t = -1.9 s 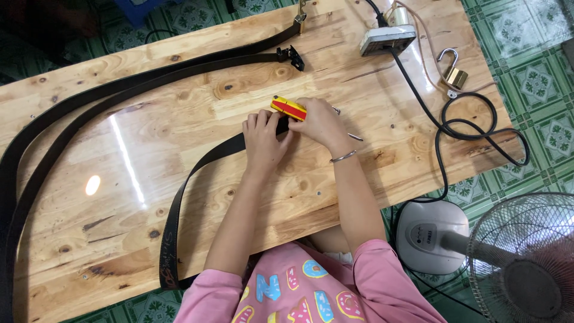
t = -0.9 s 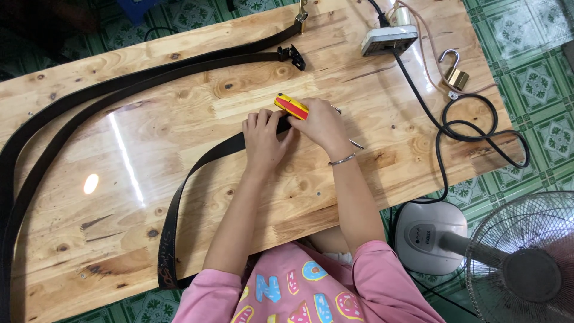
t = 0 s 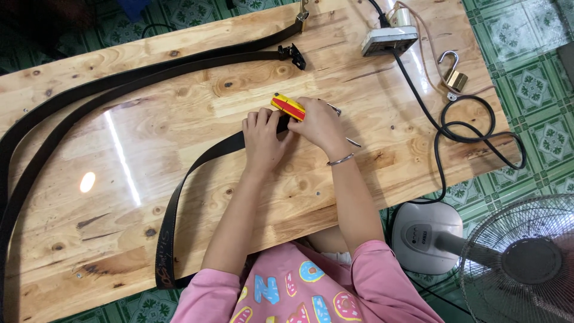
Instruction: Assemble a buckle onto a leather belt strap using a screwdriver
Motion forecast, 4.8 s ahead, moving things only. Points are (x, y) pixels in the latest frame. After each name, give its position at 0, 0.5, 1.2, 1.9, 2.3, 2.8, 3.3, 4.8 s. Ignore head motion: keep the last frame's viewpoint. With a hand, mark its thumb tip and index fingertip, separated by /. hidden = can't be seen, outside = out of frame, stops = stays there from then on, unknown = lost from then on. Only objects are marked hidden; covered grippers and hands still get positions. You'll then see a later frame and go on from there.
red and yellow screwdriver: (297, 111) (296, 112) (313, 109) (320, 102) (324, 101) (325, 100) stops
left hand: (290, 129)/(281, 117) (290, 127)/(281, 116) (292, 130)/(282, 112) (289, 131)/(288, 119) (288, 128)/(287, 118) (290, 129)/(287, 115) (292, 126)/(283, 111) (274, 115)/(275, 109)
right hand: (288, 123)/(294, 111) (289, 122)/(296, 111) (303, 120)/(300, 99) (307, 111)/(310, 98) (310, 109)/(317, 103) (312, 106)/(320, 102) (315, 103)/(324, 101) (303, 112)/(313, 98)

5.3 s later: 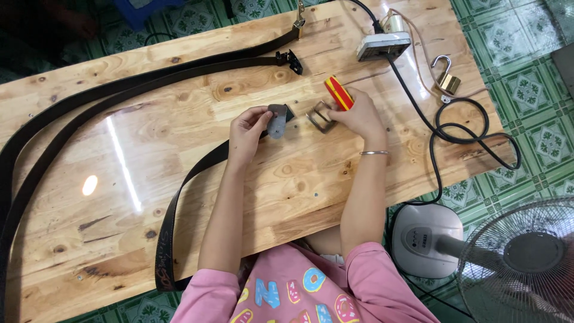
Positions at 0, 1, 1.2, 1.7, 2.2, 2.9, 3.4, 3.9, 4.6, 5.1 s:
red and yellow screwdriver: (344, 101) (328, 106) (316, 107) (308, 105) (303, 108) (302, 106) (305, 103) stops
square metal pin buckle: (321, 117) (308, 117) (297, 118) (287, 119) (282, 122) (281, 122) (283, 122) (279, 118) (288, 121) (288, 122)
left hand: (272, 113)/(271, 107) (270, 113)/(271, 109) (272, 115)/(272, 110) (273, 116)/(273, 111) (267, 112)/(269, 108) (261, 109)/(266, 107) (273, 117)/(265, 104) (273, 116)/(253, 93) (283, 125)/(280, 110) (284, 125)/(287, 114)
right hand: (326, 114)/(335, 104) (310, 112)/(315, 105) (298, 114)/(302, 107) (289, 115)/(294, 110) (286, 121)/(291, 115) (285, 118)/(292, 99) (289, 113)/(295, 97) stops

